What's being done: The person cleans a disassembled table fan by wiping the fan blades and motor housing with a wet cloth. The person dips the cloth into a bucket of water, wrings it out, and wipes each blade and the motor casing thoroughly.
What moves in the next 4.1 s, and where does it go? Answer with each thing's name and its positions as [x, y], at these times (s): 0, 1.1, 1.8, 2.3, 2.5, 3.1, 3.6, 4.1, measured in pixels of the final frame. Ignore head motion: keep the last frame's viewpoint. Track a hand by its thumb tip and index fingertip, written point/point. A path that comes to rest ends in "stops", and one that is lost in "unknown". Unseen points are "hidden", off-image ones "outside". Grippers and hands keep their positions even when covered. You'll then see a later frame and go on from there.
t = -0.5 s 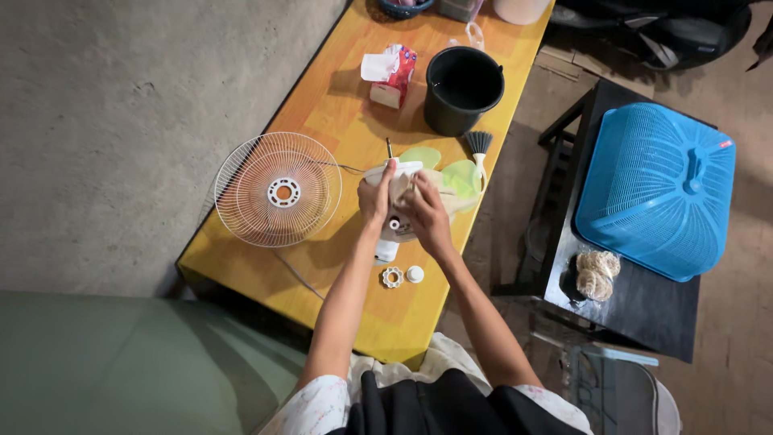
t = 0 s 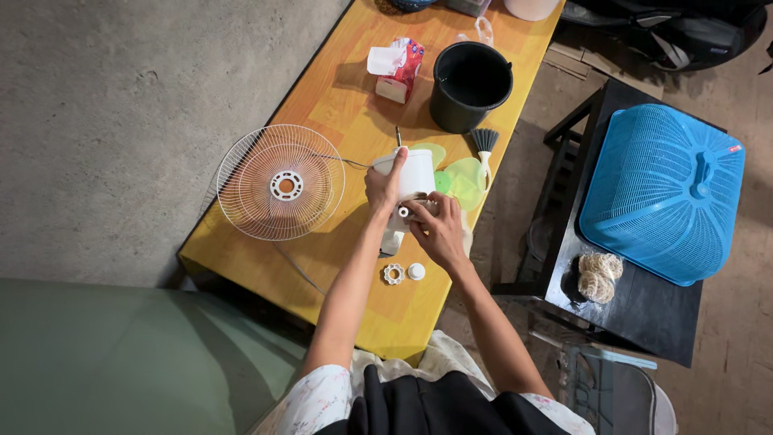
white table fan body with motor housing: [408, 181] [405, 175] [404, 175] [406, 171] [407, 172] [401, 169] [396, 172] [389, 176]
beige cleaning cloth: [425, 210] [421, 218] [404, 232] [417, 191] [436, 214] [406, 250] [427, 200] [421, 203]
left hand: [405, 152]/[397, 167] [396, 153]/[358, 171] [396, 153]/[360, 171] [405, 156]/[367, 169] [402, 153]/[364, 169] [390, 143]/[360, 165] [387, 151]/[360, 168] [381, 152]/[353, 170]
right hand: [413, 222]/[409, 205] [408, 220]/[409, 203] [410, 230]/[407, 213] [407, 194]/[412, 180] [449, 186]/[452, 180] [402, 237]/[405, 219] [427, 208]/[437, 195] [428, 202]/[435, 189]

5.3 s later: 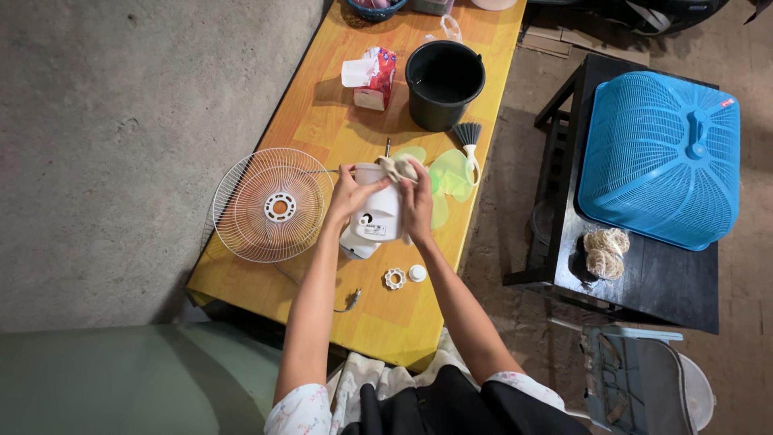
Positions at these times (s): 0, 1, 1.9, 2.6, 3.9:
white table fan body with motor housing: [376, 205] [374, 197] [371, 187] [370, 173] [375, 167]
beige cleaning cloth: [400, 168] [420, 213] [408, 213] [422, 227] [403, 161]
left hand: [386, 184]/[357, 170] [391, 229]/[374, 160] [363, 211]/[397, 162] [383, 159]/[387, 155] [387, 145]/[399, 145]
right hand: [405, 183]/[412, 164] [438, 181]/[428, 182] [410, 200]/[411, 195] [437, 188]/[426, 178] [399, 176]/[397, 167]

